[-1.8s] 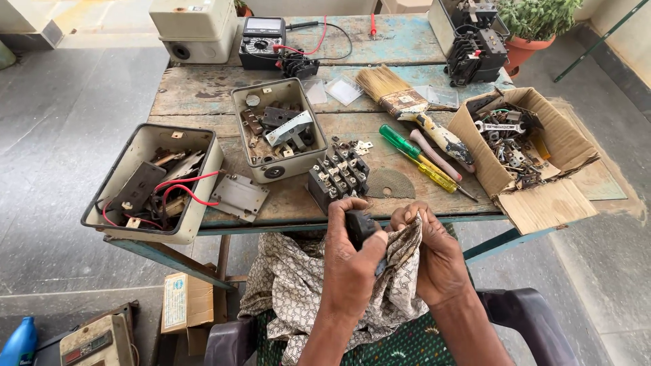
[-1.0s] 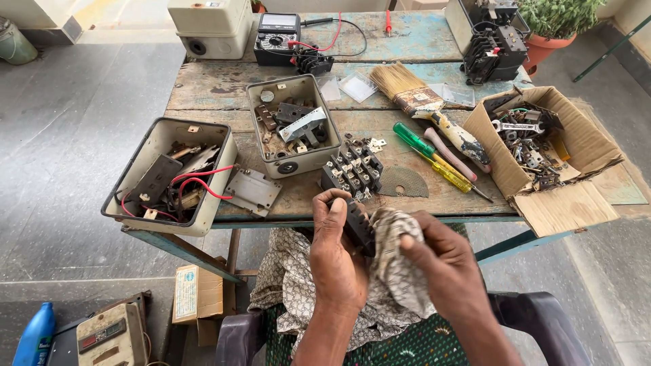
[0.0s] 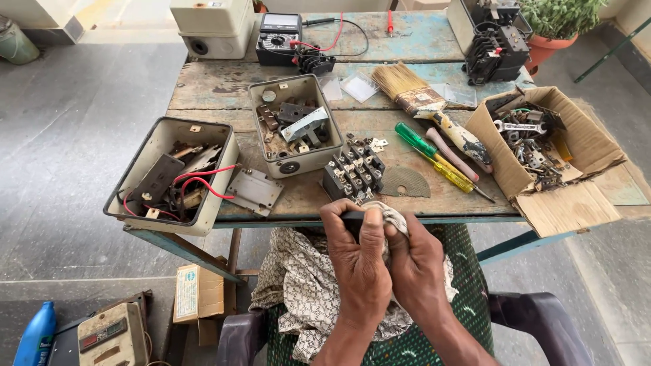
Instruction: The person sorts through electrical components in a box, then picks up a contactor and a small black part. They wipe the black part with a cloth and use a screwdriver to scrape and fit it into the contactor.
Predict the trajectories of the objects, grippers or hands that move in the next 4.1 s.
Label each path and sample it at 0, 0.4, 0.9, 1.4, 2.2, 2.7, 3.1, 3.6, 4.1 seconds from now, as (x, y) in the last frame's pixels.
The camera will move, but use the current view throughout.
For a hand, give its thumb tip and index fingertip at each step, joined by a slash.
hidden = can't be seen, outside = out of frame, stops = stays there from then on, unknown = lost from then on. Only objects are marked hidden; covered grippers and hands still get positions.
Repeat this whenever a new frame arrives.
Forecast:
small black plastic contact block: (353, 220) (357, 229) (347, 219) (360, 225) (366, 229) (365, 233) (367, 230) (347, 226) (359, 225)
patterned beige cloth: (331, 283) (370, 280) (327, 284) (324, 284) (327, 284) (327, 285) (326, 284) (365, 283) (320, 286)
left hand: (372, 216)/(367, 217) (332, 202)/(334, 204) (360, 210)/(354, 211) (334, 203)/(356, 212) (348, 209)/(368, 221) (349, 206)/(371, 218) (348, 210)/(371, 219) (305, 196)/(332, 197) (337, 199)/(343, 211)
right hand: (385, 224)/(380, 221) (410, 221)/(399, 213) (378, 221)/(380, 220) (368, 230)/(373, 215) (379, 216)/(387, 211) (365, 221)/(373, 207) (373, 210)/(383, 199) (392, 238)/(393, 229) (375, 219)/(378, 222)

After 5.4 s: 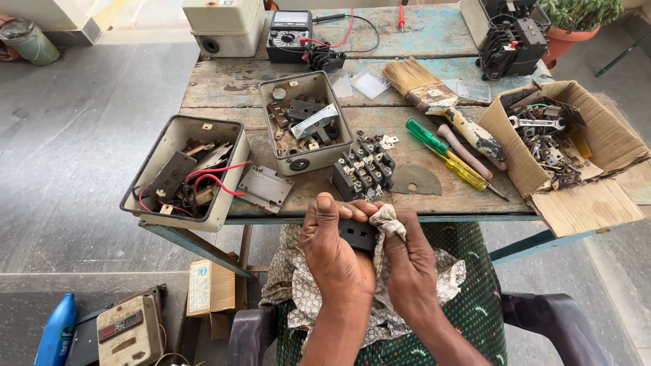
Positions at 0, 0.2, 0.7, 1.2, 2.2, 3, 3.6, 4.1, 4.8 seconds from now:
small black plastic contact block: (357, 234) (357, 234) (350, 233) (345, 219) (374, 223) (374, 213) (432, 153) (445, 163) (450, 169)
patterned beige cloth: (317, 287) (318, 286) (314, 286) (369, 280) (323, 286) (368, 276) stops
yellow-handled screwdriver: (458, 168) (458, 168) (458, 168) (458, 168) (458, 168) (458, 168) (458, 168) (467, 162) (520, 166)
left hand: (320, 198)/(342, 215) (333, 199)/(346, 217) (317, 195)/(337, 212) (291, 194)/(318, 203) (368, 205)/(377, 209) (351, 201)/(365, 205) (431, 170)/(427, 143) (447, 165)/(442, 147) (451, 170)/(451, 151)
right hand: (382, 232)/(371, 216) (383, 215)/(375, 206) (378, 225)/(367, 217) (397, 221)/(385, 200) (386, 221)/(382, 202) (427, 192)/(418, 189) (477, 168)/(473, 160) (470, 171)/(481, 168) (516, 159)/(532, 150)

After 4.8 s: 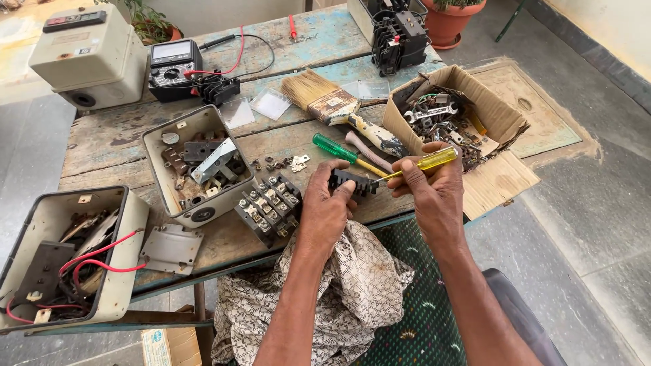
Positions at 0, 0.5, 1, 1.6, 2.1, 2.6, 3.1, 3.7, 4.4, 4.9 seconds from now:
yellow-handled screwdriver: (417, 166) (413, 177) (412, 175) (415, 183) (413, 185) (410, 192) (405, 198) (399, 215) (393, 208) (397, 216)
left hand: (354, 185)/(351, 164) (349, 183)/(351, 169) (349, 184)/(352, 174) (350, 185)/(352, 174) (349, 186)/(350, 175) (351, 189)/(351, 177) (353, 190)/(347, 177) (347, 195)/(342, 179) (346, 195)/(343, 182) (346, 198)/(345, 185)
right hand: (410, 160)/(425, 147) (401, 175)/(415, 160) (399, 173)/(411, 164) (405, 177)/(419, 170) (402, 181)/(417, 174) (400, 187)/(414, 183) (389, 194)/(392, 185) (383, 209)/(383, 198) (376, 203)/(376, 192) (381, 208)/(378, 199)

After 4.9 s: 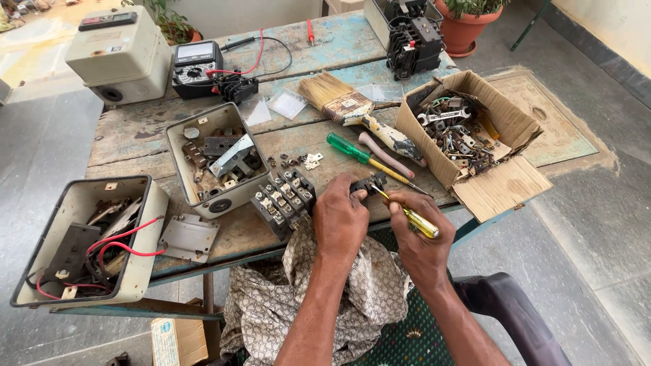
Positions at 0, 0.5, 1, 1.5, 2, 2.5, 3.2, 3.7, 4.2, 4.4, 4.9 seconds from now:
yellow-handled screwdriver: (408, 212) (407, 205) (423, 198) (416, 189) (411, 182) (382, 187) hidden hidden hidden hidden hidden
left hand: (358, 195)/(358, 182) (359, 194)/(358, 179) (361, 191)/(352, 174) (368, 198)/(370, 184) (364, 198)/(341, 177) (356, 197)/(346, 186) stops
right hand: (392, 204)/(390, 195) (393, 200)/(391, 187) (420, 189)/(412, 184) (419, 178)/(412, 177) (404, 192)/(398, 178) (387, 197)/(385, 180) (381, 201)/(372, 187) (379, 197)/(371, 185) (379, 199)/(370, 184) (374, 204)/(363, 189) (384, 203)/(374, 187)

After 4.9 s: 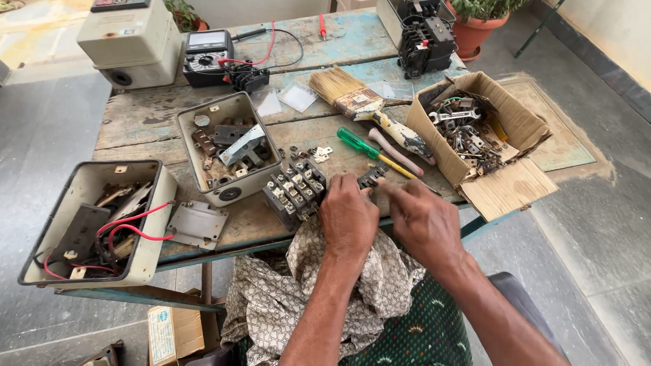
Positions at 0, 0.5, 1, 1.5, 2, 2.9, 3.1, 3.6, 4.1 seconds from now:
left hand: (365, 192)/(357, 182) (365, 191)/(358, 181) (366, 190)/(358, 176) (366, 190)/(360, 174) (369, 188)/(349, 164) (365, 188)/(347, 158) (365, 191)/(363, 169) (365, 193)/(361, 173) (365, 195)/(367, 172)
right hand: (396, 198)/(386, 183) (393, 198)/(385, 181) (400, 200)/(391, 181) (392, 197)/(381, 178) (387, 197)/(373, 180) (387, 193)/(380, 181) (385, 194)/(374, 180) (392, 200)/(380, 184) (396, 216)/(383, 195)

